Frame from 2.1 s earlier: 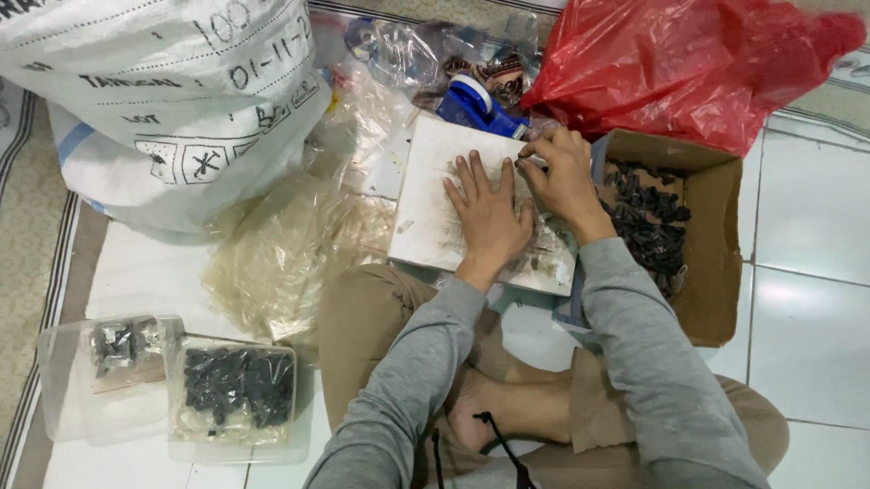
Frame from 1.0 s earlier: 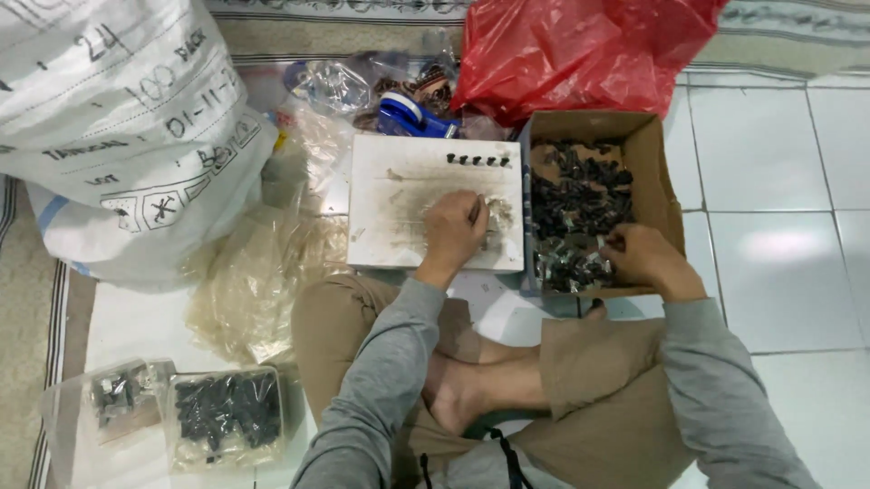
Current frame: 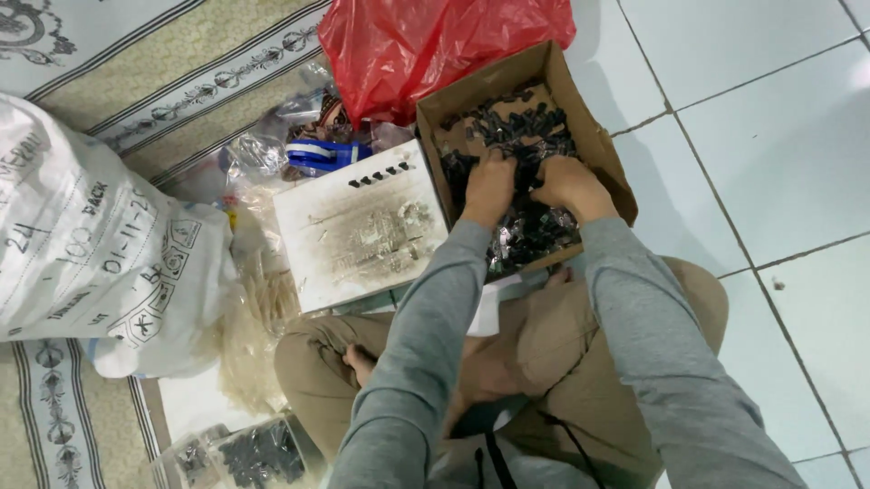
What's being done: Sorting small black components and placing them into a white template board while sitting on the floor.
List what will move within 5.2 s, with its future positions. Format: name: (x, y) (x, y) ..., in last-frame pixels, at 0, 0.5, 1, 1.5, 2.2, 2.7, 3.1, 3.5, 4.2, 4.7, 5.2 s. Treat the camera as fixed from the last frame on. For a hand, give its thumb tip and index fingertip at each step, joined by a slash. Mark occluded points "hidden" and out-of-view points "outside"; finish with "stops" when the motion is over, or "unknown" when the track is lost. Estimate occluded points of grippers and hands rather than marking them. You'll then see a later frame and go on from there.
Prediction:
small black component: hidden hidden hidden hidden (412, 235) (407, 233) (406, 242) (406, 234) (407, 238) (357, 212) (344, 194)
left hand: (504, 170)/(508, 165) (513, 172)/(516, 169) (521, 179)/(526, 173) (514, 185)/(516, 181) (408, 243)/(406, 233) (408, 238)/(406, 226) (406, 245)/(404, 235) (401, 237)/(400, 228) (399, 242)/(399, 234) (358, 236)/(336, 216) (360, 229)/(324, 207)
right hand: (532, 196)/(541, 183) (534, 172)/(532, 165) (532, 175)/(530, 174) (535, 172)/(540, 181) (420, 234)/(416, 231) (411, 231)/(411, 231) (413, 243)/(410, 243) (419, 232)/(417, 226) (421, 233)/(417, 234) (362, 210)/(360, 204) (348, 190)/(343, 187)

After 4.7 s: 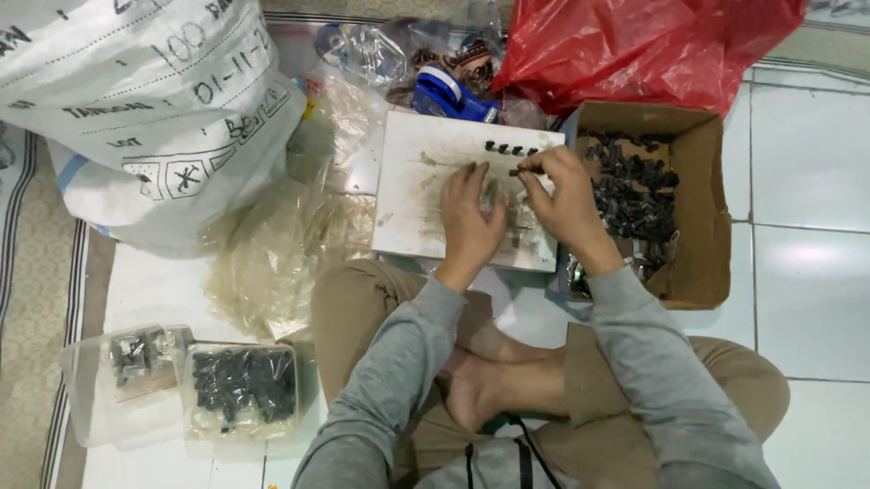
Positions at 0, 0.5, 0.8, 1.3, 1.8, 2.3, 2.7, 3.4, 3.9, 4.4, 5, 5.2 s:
small black component: (515, 173) (476, 144) stops
left hand: (500, 196)/(488, 165) (489, 189)/(460, 148) (489, 190)/(461, 148) (490, 191)/(457, 150) (498, 200)/(483, 166) (609, 202)/(609, 197) (593, 193)/(589, 199) (606, 195)/(607, 192) (607, 209)/(606, 211) (631, 201)/(630, 197) (521, 221)/(524, 214) (527, 221)/(529, 214)
right hand: (521, 173)/(522, 166) (479, 143)/(480, 137) (478, 145)/(479, 137) (501, 147)/(501, 131) (647, 249)/(651, 239) (615, 240)/(614, 226) (614, 225)/(618, 211) (614, 202)/(611, 203) (613, 218)/(613, 220) (632, 202)/(628, 197) (549, 222)/(547, 216) (545, 219)/(544, 216)

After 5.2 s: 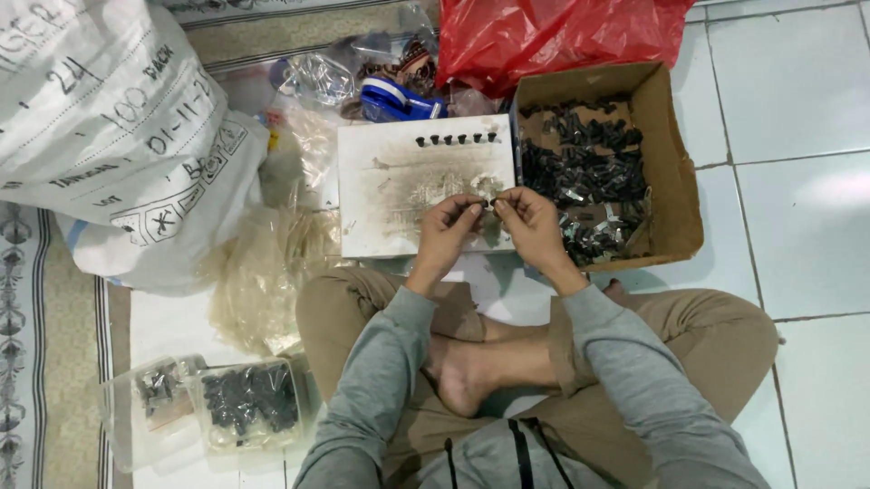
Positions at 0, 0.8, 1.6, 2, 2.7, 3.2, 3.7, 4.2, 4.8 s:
small black component: (491, 204) (490, 213) (408, 147) stops
left hand: (479, 208)/(481, 200) (484, 213)/(485, 204) (401, 182)/(376, 154) (411, 178)/(383, 151) (417, 183)/(381, 150) (485, 207)/(483, 183) (568, 207)/(571, 203) (571, 204)/(568, 197) (573, 182)/(574, 172)
right hand: (500, 203)/(499, 200) (497, 212)/(495, 212) (412, 150)/(412, 142) (409, 144)/(405, 137) (426, 135)/(427, 121) (618, 228)/(625, 221) (606, 221)/(605, 208) (608, 190)/(606, 188) (598, 176)/(591, 178)

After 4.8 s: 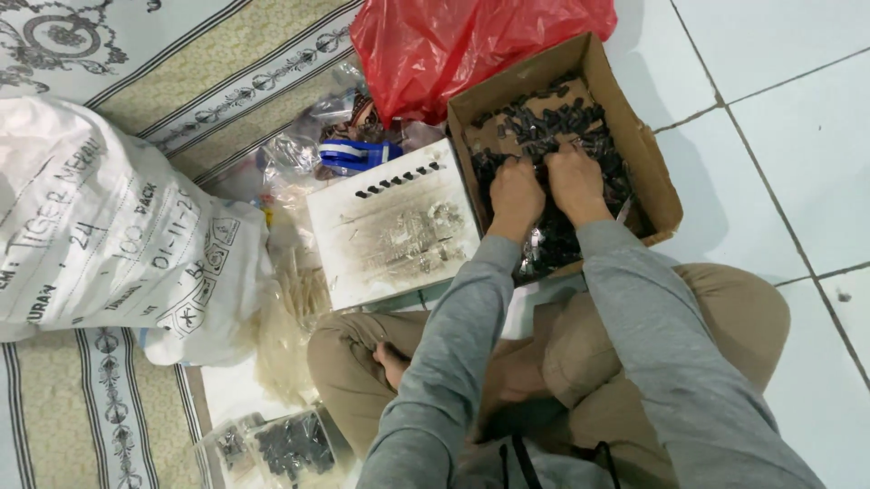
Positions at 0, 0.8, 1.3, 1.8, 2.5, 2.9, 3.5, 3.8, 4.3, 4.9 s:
small black component: hidden hidden hidden hidden (441, 227) (426, 230) (423, 239) (423, 230) (420, 231) (340, 206)
left hand: (526, 181)/(527, 170) (530, 170)/(540, 156) (534, 179)/(538, 183) (535, 173)/(536, 165) (416, 239)/(415, 229) (422, 237)/(420, 227) (419, 244)/(417, 234) (411, 237)/(411, 227) (414, 236)/(411, 227) (330, 242)/(304, 222)
right hand: (556, 165)/(552, 168) (550, 167)/(545, 160) (555, 171)/(550, 164) (558, 156)/(554, 149) (446, 227)/(445, 219) (437, 228)/(435, 220) (434, 238)/(429, 230) (436, 226)/(434, 220) (429, 231)/(427, 229) (342, 205)/(336, 199)

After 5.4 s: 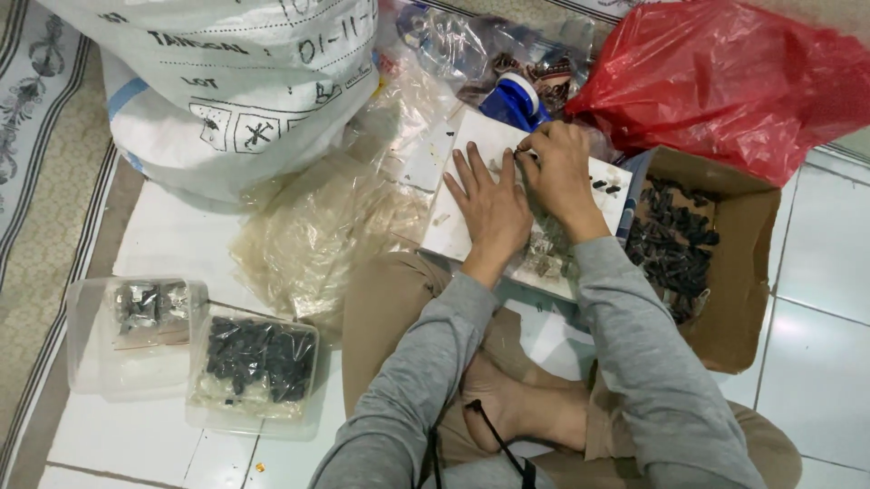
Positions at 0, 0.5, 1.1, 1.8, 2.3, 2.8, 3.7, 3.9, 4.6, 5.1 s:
small black component: hidden hidden hidden hidden hidden hidden hidden hidden (629, 287) (611, 272)
left hand: (516, 192)/(506, 153) (521, 188)/(505, 156) (629, 264)/(615, 272) (647, 251)/(647, 251) (640, 250)/(640, 249) (648, 243)/(642, 244) (648, 267)/(649, 264) (662, 267)/(660, 264) (607, 283)/(613, 273) (610, 274)/(611, 266)
right hand: (522, 156)/(525, 149) (572, 161)/(580, 147) (678, 316)/(678, 312) (671, 277)/(665, 278) (686, 288)/(675, 291) (698, 267)/(686, 263) (671, 270)/(661, 271) (694, 272)/(679, 273) (651, 289)/(644, 287) (630, 275)/(624, 272)

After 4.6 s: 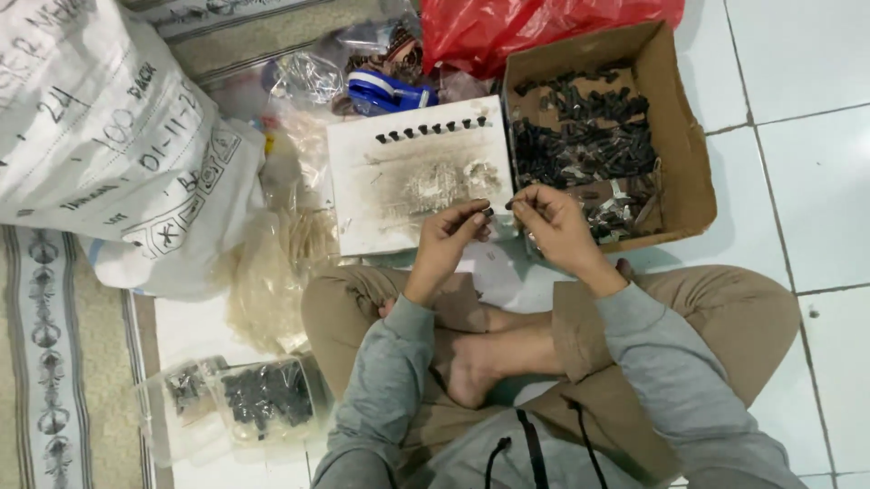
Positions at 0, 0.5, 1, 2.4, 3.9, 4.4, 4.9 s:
small black component: (510, 205) (494, 198) (497, 198) (363, 139) (369, 134) stops
left hand: (482, 213)/(487, 201) (485, 203)/(487, 194) (489, 199)/(491, 191) (363, 175)/(341, 149) (555, 186)/(560, 172) (575, 148)/(579, 146) (566, 146)/(567, 142)
right hand: (519, 199)/(514, 200) (505, 194)/(501, 194) (506, 193)/(502, 196) (368, 140)/(363, 133) (597, 185)/(599, 172) (609, 164)/(614, 163) (601, 141)/(597, 139)

